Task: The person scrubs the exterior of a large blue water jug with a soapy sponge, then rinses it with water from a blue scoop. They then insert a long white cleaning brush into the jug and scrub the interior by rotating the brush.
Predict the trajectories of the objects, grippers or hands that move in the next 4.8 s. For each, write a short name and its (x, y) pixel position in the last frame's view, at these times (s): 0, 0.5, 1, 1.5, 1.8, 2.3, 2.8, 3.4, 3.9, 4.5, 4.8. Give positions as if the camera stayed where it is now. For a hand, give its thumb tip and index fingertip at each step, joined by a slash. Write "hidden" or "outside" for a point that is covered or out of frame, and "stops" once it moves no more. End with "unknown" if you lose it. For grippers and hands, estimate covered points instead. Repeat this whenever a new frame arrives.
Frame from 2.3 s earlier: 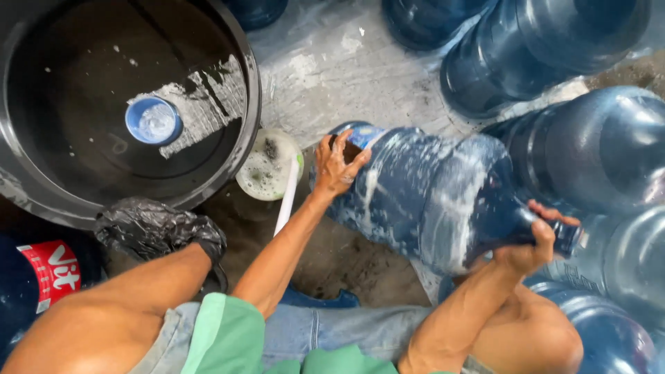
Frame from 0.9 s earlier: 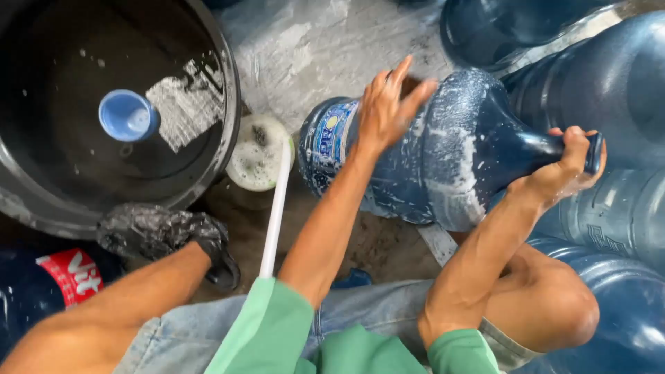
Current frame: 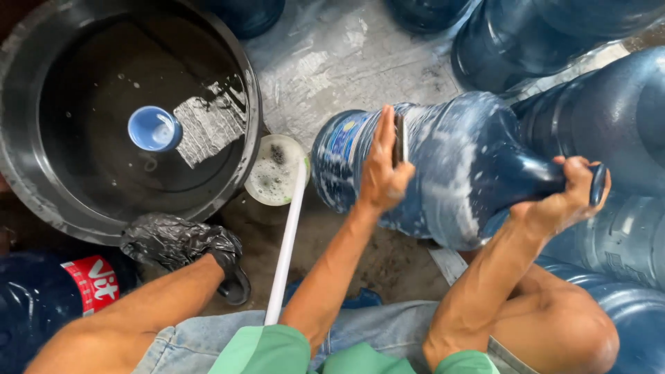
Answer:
large blue water jug: (442, 168) (449, 165) (445, 166) (447, 152) (441, 130) (449, 101) (410, 87) (364, 70) (375, 76) stops
dark scrubbing sponge: (398, 140) (412, 138) (406, 136) (371, 150) hidden hidden hidden hidden hidden hidden hidden
small blue plastic scoop: (155, 129) (155, 129) (155, 129) (155, 129) (155, 129) (143, 119) (206, 115) (251, 56) outside (211, 143) (211, 77)
left hand: (410, 168)/(391, 110) (417, 149)/(412, 110) (417, 151)/(414, 110) (374, 172)/(366, 128) (274, 142)/(275, 134) (147, 124)/(163, 128) (213, 130)/(220, 127) unknown
right hand: (577, 164)/(589, 168) (571, 188)/(578, 183) (565, 191)/(574, 183) (588, 186)/(583, 186) (561, 137)/(555, 139) (546, 74)/(563, 77) unknown

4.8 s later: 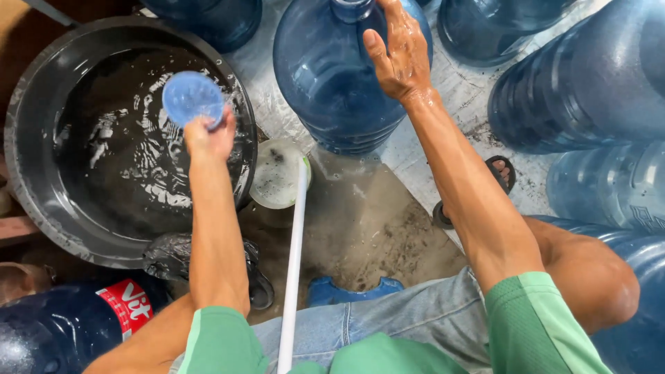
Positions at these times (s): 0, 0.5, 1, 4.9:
large blue water jug: (345, 73) (341, 70) (341, 75) (343, 101)
small blue plastic scoop: (193, 101) (207, 66) (225, 20) (166, 170)
right hand: (369, 35)/outside (358, 10)/outside (318, 27)/outside (349, 37)/(360, 27)

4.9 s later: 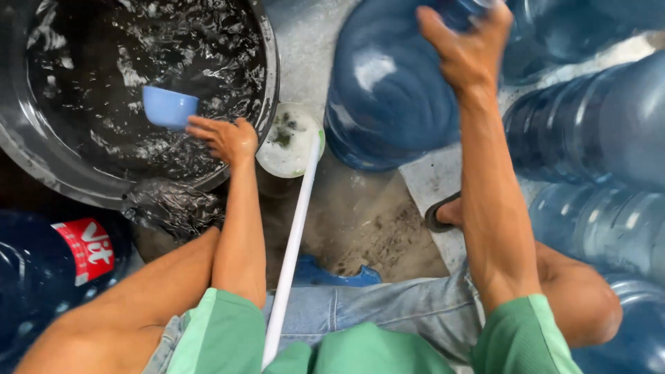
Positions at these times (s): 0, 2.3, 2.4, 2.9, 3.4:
large blue water jug: (405, 83) (490, 117) (492, 117) (490, 108) (451, 117)
small blue plastic scoop: (169, 108) (95, 129) stops
left hand: (230, 114)/(182, 115) (239, 120)/(231, 114) (239, 119)/(230, 111) (240, 118)/(228, 112) (235, 115)/(226, 108)
right hand: (437, 17)/(453, 9) (646, 126)/(624, 107) (642, 130)/(635, 120) (589, 117)/(566, 93) (526, 98)/(562, 89)

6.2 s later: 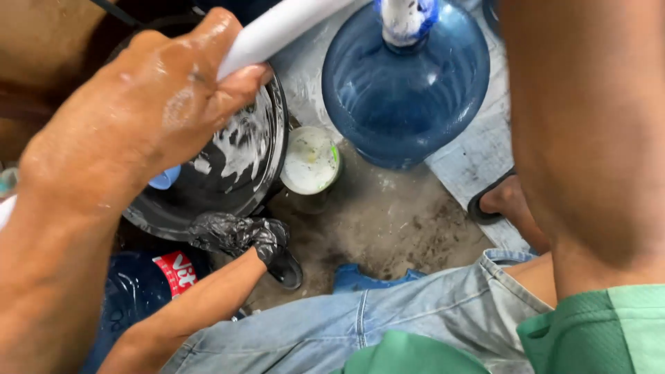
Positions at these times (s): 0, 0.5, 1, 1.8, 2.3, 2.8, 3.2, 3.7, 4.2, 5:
large blue water jug: (403, 83) (403, 83) (401, 72) (398, 60) (406, 81) (377, 81) stops
long white cleaning brush: (265, 36) (268, 59) (267, 84) (309, 201) (358, 218) (344, 211) (352, 212) (347, 212) (345, 210) (353, 211)
left hand: (258, 75)/(210, 47) (277, 92)/(236, 70) (299, 93)/(283, 60) (312, 237)/(309, 255) (353, 231)/(356, 253) (351, 229)/(348, 252) (356, 229)/(351, 243) (355, 235)/(348, 246) (355, 242)/(353, 250) (362, 231)/(360, 236)

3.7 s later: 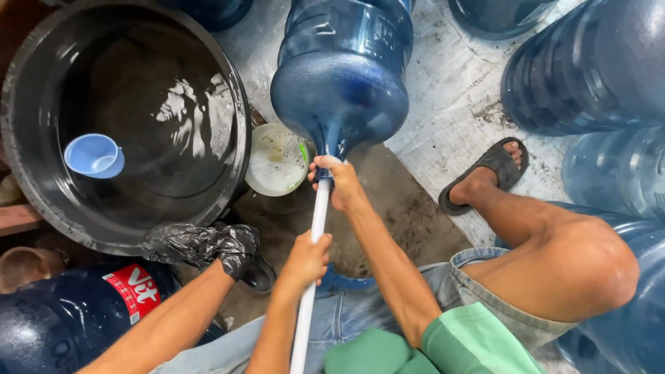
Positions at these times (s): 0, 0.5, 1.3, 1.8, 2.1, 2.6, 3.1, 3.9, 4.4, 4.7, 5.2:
large blue water jug: (343, 71) (346, 68) (345, 73) (348, 65) (353, 63) (350, 65) (354, 63) (353, 56) (353, 57) (353, 54) (360, 61)
long white cleaning brush: (321, 208) (319, 206) (327, 208) (332, 204) (333, 200) (325, 195) (331, 194) (332, 192) (327, 199) (327, 196) (330, 203)
left hand: (330, 235)/(323, 248) (331, 243)/(329, 251) (337, 230)/(336, 235) (328, 221)/(328, 243) (336, 236)/(331, 253) (332, 216)/(331, 223) (343, 211)/(340, 216) (347, 213)/(338, 219) (334, 231)/(326, 232) (330, 239)/(322, 239) (337, 247)/(328, 250)
right hand: (315, 160)/(315, 156) (311, 159)/(314, 159) (323, 163)/(318, 161) (320, 160)/(316, 159) (324, 159)/(320, 159) (316, 161)/(318, 163) (318, 157)/(320, 160) (318, 157)/(320, 161) (317, 153)/(320, 158) (319, 152)/(321, 158) (327, 142)/(327, 147)

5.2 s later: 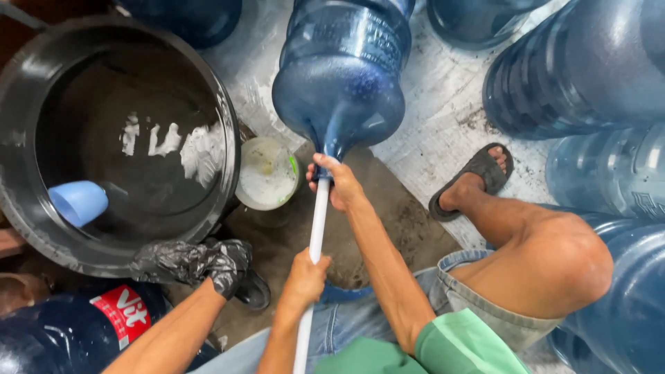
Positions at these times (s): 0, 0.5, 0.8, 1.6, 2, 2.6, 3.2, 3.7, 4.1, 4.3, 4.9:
large blue water jug: (343, 73) (335, 71) (336, 67) (335, 68) (335, 65) (335, 70) (338, 69) (352, 64) (353, 65) (359, 69) (345, 66)
left hand: (329, 256)/(320, 260) (326, 224)/(320, 225) (317, 266)/(312, 262) (333, 235)/(324, 243) (326, 239)/(321, 239) (336, 250)/(329, 253) (324, 252)/(317, 251) (338, 253)/(326, 252) (335, 269)/(325, 268) (335, 246)/(332, 251) (338, 233)/(329, 243)
right hand: (315, 152)/(315, 158) (308, 165)/(309, 168) (306, 162)/(307, 164) (309, 162)/(310, 166) (319, 162)/(309, 159) (305, 170)/(308, 172) (315, 171)/(309, 168) (315, 164)/(314, 168) (320, 160)/(320, 163) (321, 166)/(321, 165) (310, 166)/(312, 168)

